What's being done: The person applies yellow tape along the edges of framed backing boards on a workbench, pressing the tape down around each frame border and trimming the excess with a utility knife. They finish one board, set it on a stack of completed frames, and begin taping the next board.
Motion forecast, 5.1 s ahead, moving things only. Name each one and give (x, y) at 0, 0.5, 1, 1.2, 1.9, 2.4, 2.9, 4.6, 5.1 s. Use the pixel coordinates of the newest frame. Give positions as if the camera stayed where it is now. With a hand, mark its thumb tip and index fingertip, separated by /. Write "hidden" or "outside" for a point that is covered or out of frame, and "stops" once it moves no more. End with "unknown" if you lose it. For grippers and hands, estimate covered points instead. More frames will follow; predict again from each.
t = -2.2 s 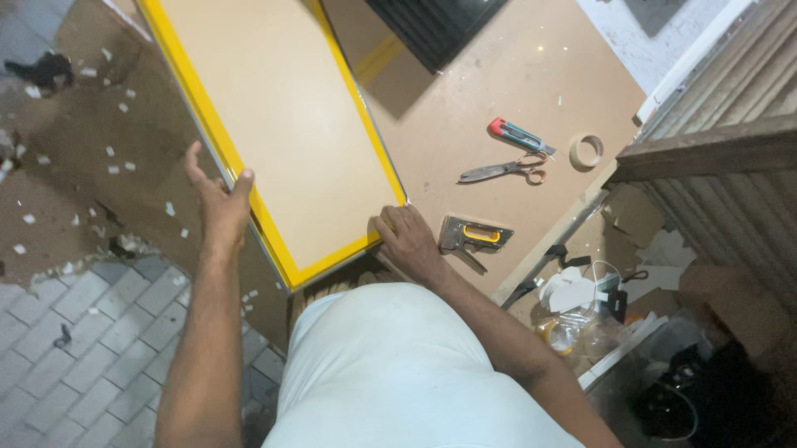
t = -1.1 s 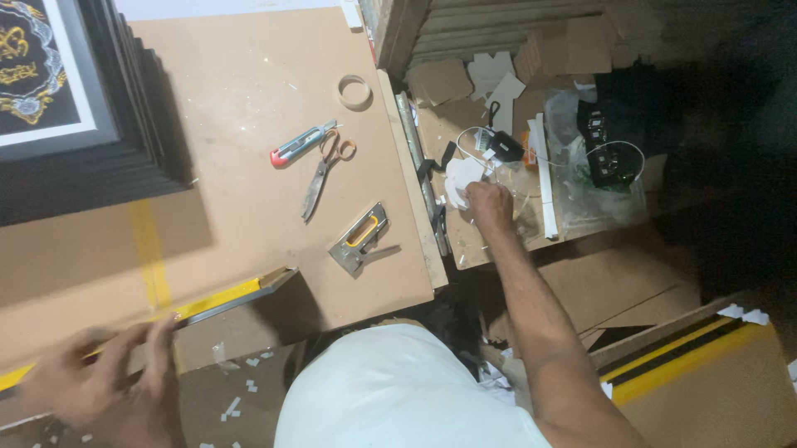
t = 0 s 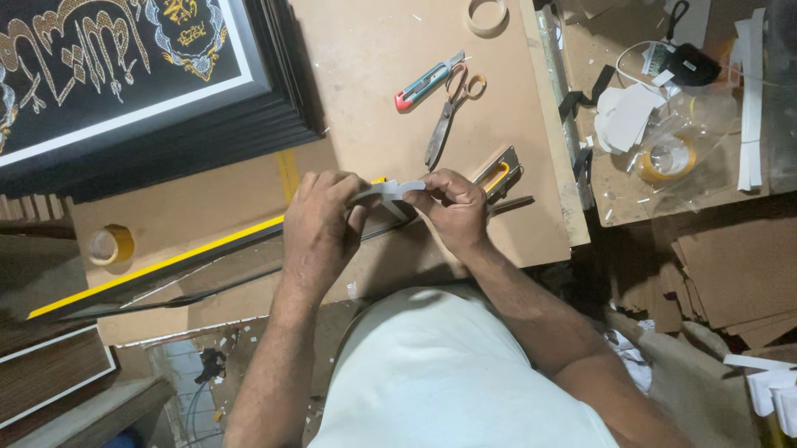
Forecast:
yellow-taped picture frame with rows of gold script: (218, 261) (207, 267) (184, 312) (206, 320) (264, 296) (266, 302) (270, 303) (155, 402) (141, 380)
metal staple gun with yellow grip: (498, 180) (498, 180) (498, 180) (498, 180) (498, 180) (493, 211) (440, 238) (473, 190) (473, 190)
white card corner protector: (396, 190) (391, 194) (417, 242) (429, 270) (423, 237) (433, 229) (429, 224) hidden hidden
left hand: (373, 205)/(362, 182) (378, 222)/(374, 190) (352, 276)/(348, 239) (254, 325)/(251, 294) (413, 256)/(401, 222) (418, 247)/(408, 223) (415, 244)/(405, 222) outside unknown
right hand: (409, 197)/(418, 189) (403, 200)/(409, 189) (399, 257)/(408, 236) (406, 279)/(413, 261) (415, 241)/(404, 233) (487, 237)/(495, 212) (425, 250)/(444, 243) (342, 225)/(305, 204) (531, 143)/(545, 102)

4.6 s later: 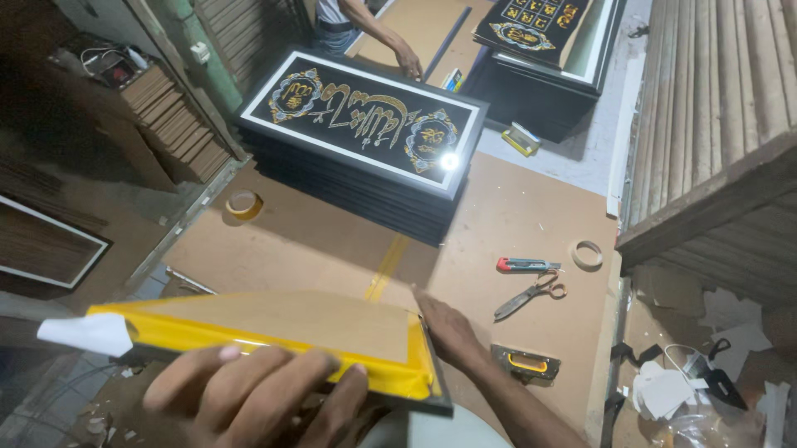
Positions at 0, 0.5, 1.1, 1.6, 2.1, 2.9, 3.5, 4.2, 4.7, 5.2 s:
yellow-taped picture frame with rows of gold script: (274, 333) (331, 311) (425, 272) (434, 304) (427, 311) (377, 357) (359, 416) (341, 335) (354, 351) (353, 349)
metal staple gun with yellow grip: (526, 365) (526, 365) (526, 365) (526, 365) (526, 365) (526, 365) (526, 365) (526, 365) (514, 376) (488, 384)
white card corner protector: hidden hidden (668, 390) (573, 263) (462, 274) (495, 366) outside (454, 377) (459, 373) (458, 369)
right hand: (428, 321)/(418, 289) (598, 366)/(621, 345) (666, 407)/(657, 399) (604, 294)/(608, 286) (474, 284)/(487, 267) (469, 384)/(499, 343) (539, 442)/outside (457, 379)/(448, 372) (506, 398)/(513, 373) (472, 390)/(491, 387)

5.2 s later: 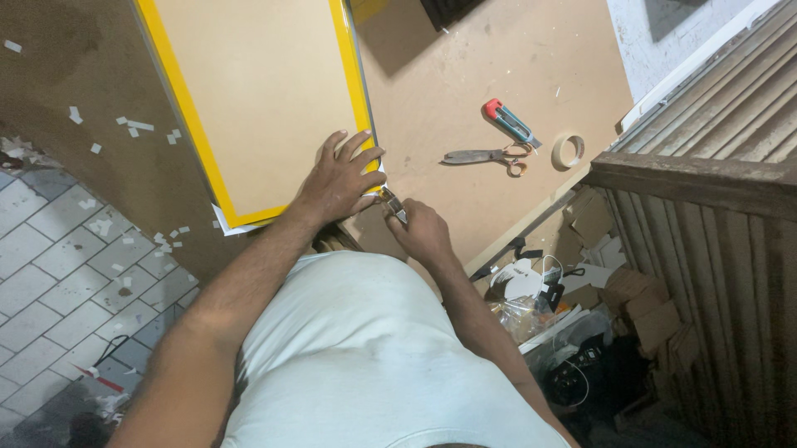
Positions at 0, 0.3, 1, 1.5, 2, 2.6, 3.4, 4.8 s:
yellow-taped picture frame with rows of gold script: (255, 81) (252, 84) (248, 38) outside (340, 251) outside outside outside
metal staple gun with yellow grip: (395, 207) (394, 205) (440, 218) stops
white card corner protector: (380, 183) (380, 182) (399, 198) stops
left hand: (380, 200)/(382, 181) (379, 200)/(384, 181) (196, 102)/(201, 115) (236, 136)/(294, 132) (247, 201)/(255, 203) (396, 389)/(419, 372) outside outside
right hand: (381, 211)/(402, 217) (373, 202)/(394, 208) (376, 226)/(407, 199) (330, 165)/(358, 141) (284, 258)/(311, 267) outside outside outside

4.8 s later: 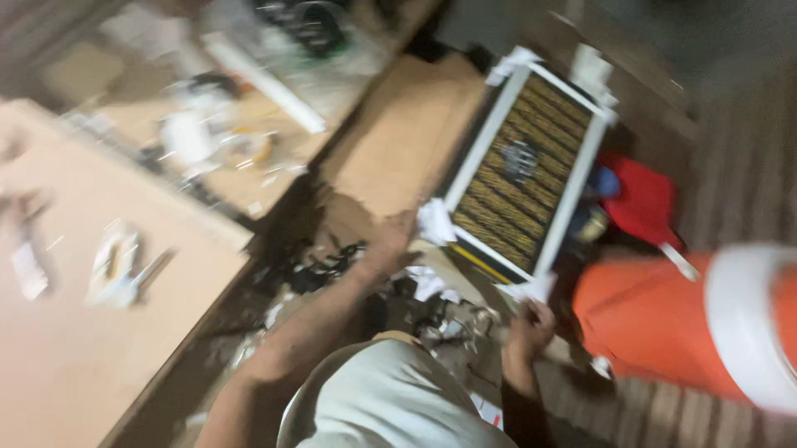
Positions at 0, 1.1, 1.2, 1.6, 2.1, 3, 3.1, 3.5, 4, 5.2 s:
left hand: (424, 253)/(419, 204) outside outside outside outside unknown
right hand: (523, 296)/(524, 300) outside outside outside outside outside outside outside outside outside

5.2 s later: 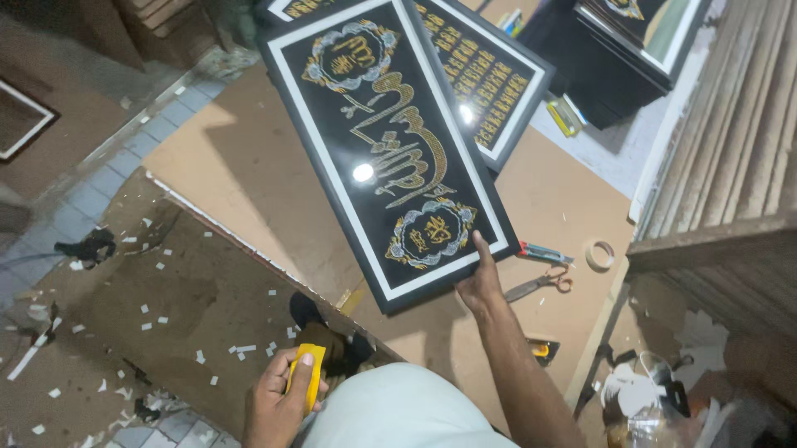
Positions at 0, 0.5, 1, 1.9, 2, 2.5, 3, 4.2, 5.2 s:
roll of yellow tape: (306, 376) (299, 392) (300, 402) (356, 355) (360, 357) (335, 386) (332, 367) (332, 362) (330, 357)
black picture frame with gold calligraphy and two medallions: (386, 147) (342, 168) (270, 217) (298, 254) stops
teal and red utility knife: (543, 253) (543, 253) (543, 253) (543, 253) (543, 253) (543, 253) (543, 253) (543, 253) (510, 253)
left hand: (308, 358)/(316, 354) (294, 381)/(304, 378) (294, 390)/(302, 383) (361, 346)/(362, 348) (369, 346)/(368, 346) (350, 369)/(345, 368) (349, 341)/(348, 348) (346, 338)/(345, 348) (345, 334)/(342, 340)
right hand: (477, 234)/(459, 228) (447, 232)/(452, 220) (364, 302)/(339, 289) (376, 339)/(371, 330) (376, 343)/(376, 336) (420, 260)/(424, 261) (401, 249)/(406, 246) (400, 249)/(411, 232) (472, 253)/(493, 256)

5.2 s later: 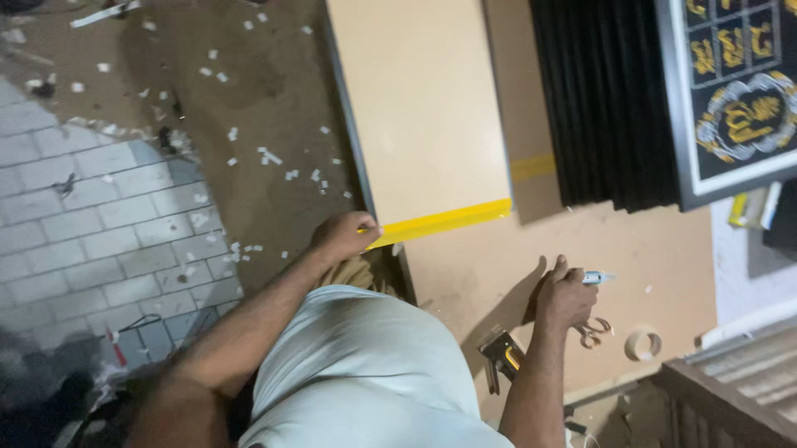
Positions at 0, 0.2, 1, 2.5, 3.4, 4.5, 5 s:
roll of yellow tape: (362, 233) (364, 235) (362, 236) (375, 189) (387, 197) (413, 205) (438, 204)
black picture frame with gold calligraphy and two medallions: (421, 100) (421, 100) (421, 100) (421, 100) (436, 110) (462, 97) (480, 97)
teal and red utility knife: (583, 277) (539, 255) (407, 248) (450, 158) stops
left hand: (394, 226)/(384, 226) (390, 229)/(377, 231) (385, 222)/(382, 222) (420, 229)/(407, 189) (404, 239)/(416, 210) (426, 230)/(435, 204) (437, 215)/(459, 206)
right hand: (559, 250)/(572, 269) (527, 247)/(551, 250) (392, 252)/(402, 229) (402, 225)/(383, 197) (421, 229)/(403, 205) (433, 272)/(435, 253) (442, 210)/(459, 202)

